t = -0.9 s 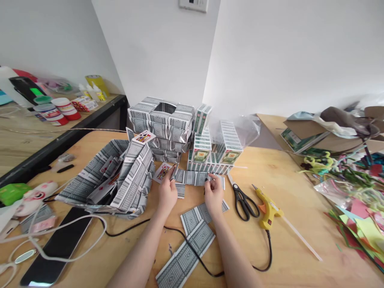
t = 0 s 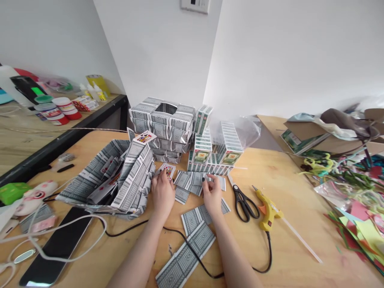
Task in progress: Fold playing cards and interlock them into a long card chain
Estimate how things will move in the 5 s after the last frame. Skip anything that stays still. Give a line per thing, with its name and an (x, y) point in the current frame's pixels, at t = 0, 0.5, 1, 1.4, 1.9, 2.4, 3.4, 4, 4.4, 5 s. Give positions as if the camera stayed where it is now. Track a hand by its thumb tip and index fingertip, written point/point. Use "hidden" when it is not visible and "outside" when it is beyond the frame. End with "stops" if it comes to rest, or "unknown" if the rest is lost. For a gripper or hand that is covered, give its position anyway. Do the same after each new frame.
face playing card: (167, 171) (172, 172) (197, 186) (196, 177) (198, 178) (195, 179) (203, 179) (200, 183) stops
ten of diamonds playing card: hidden hidden (165, 174) (165, 172) (166, 171) (163, 173) (195, 178) (191, 187) stops
left hand: (171, 182)/(168, 170) (168, 179)/(169, 171) (192, 189)/(196, 185) (175, 181)/(173, 169) (171, 181)/(169, 171) (168, 179)/(169, 172) (193, 192)/(199, 183) (187, 183)/(187, 182) stops
right hand: (206, 182)/(207, 178) (208, 180)/(205, 179) (211, 180)/(201, 183) (204, 181)/(206, 175) (206, 181)/(208, 176) (203, 181)/(204, 184) (203, 181)/(202, 184) (196, 185)/(197, 187) stops

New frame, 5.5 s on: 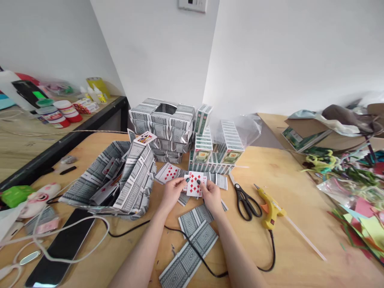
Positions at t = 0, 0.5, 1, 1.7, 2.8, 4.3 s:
left hand: (188, 182)/(190, 180) (188, 182)/(190, 180) (187, 183)/(189, 180) (187, 184)/(189, 182) (190, 188)/(192, 183) (188, 184)/(186, 192)

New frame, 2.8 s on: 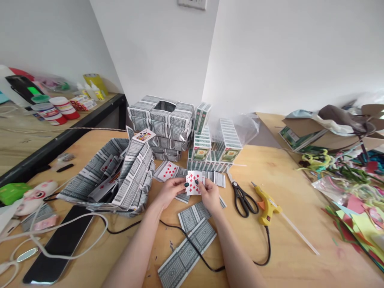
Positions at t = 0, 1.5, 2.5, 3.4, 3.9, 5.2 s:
left hand: (189, 185)/(191, 180) (186, 182)/(185, 189) (185, 179)/(183, 190) (186, 181)/(179, 191) (186, 182)/(180, 191) (192, 186)/(192, 192)
right hand: (199, 182)/(201, 190) (195, 185)/(195, 189) (195, 184)/(197, 191) (193, 187)/(197, 193) (193, 186)/(195, 191) (203, 182)/(203, 182)

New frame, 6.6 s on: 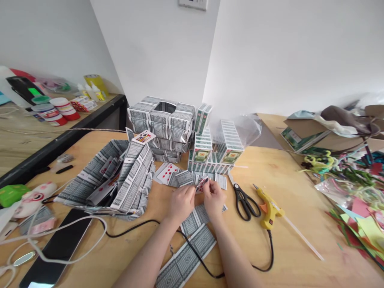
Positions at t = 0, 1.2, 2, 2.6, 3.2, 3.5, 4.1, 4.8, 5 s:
ten of diamonds playing card: (200, 185) (196, 180) (198, 180) (198, 182) (197, 184) (197, 186) (195, 187) (192, 189) (191, 189)
left hand: (193, 191)/(194, 197) (191, 189)/(191, 194) (192, 189)/(191, 195) (191, 189)/(191, 194) (193, 187)/(189, 197) (193, 189)/(189, 199) (191, 189)/(187, 198) (185, 185)/(187, 176) (184, 185)/(185, 174)
right hand: (208, 183)/(205, 183) (202, 185)/(200, 181) (204, 185)/(203, 179) (205, 185)/(202, 183) (208, 179)/(199, 180) (204, 182)/(197, 186) (201, 183)/(198, 187) (198, 185)/(195, 179) (196, 185)/(195, 175)

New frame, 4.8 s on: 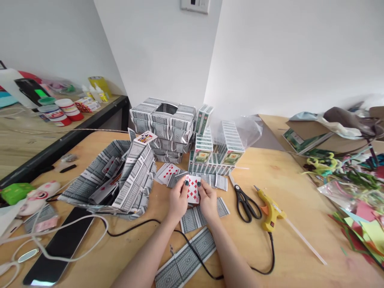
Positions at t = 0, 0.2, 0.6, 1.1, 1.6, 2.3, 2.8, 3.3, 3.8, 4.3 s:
right hand: (199, 186)/(196, 180) (197, 186)/(196, 176) (197, 187)/(197, 175) (198, 187)/(197, 178) (199, 187)/(197, 181) (199, 185)/(198, 175) (199, 185)/(199, 173) (199, 186)/(200, 173) (199, 186)/(200, 173) (199, 186)/(196, 176)

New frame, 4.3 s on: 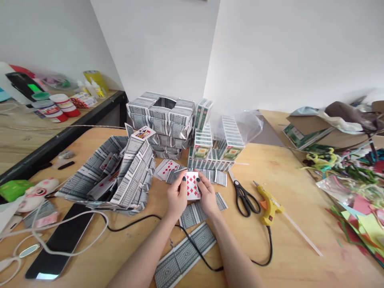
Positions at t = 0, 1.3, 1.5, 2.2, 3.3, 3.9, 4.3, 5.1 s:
left hand: (184, 182)/(186, 171) (187, 184)/(190, 179) (187, 184)/(191, 180) (189, 186)/(193, 185) (188, 182)/(189, 185) (186, 183)/(188, 186) (184, 182)/(185, 184) (191, 185)/(194, 181)
right hand: (198, 182)/(196, 172) (200, 183)/(197, 181) (200, 184)/(197, 182) (198, 182)/(196, 182) (195, 185)/(195, 187) (196, 189)/(191, 185) (196, 189)/(190, 183) (203, 183)/(198, 180)

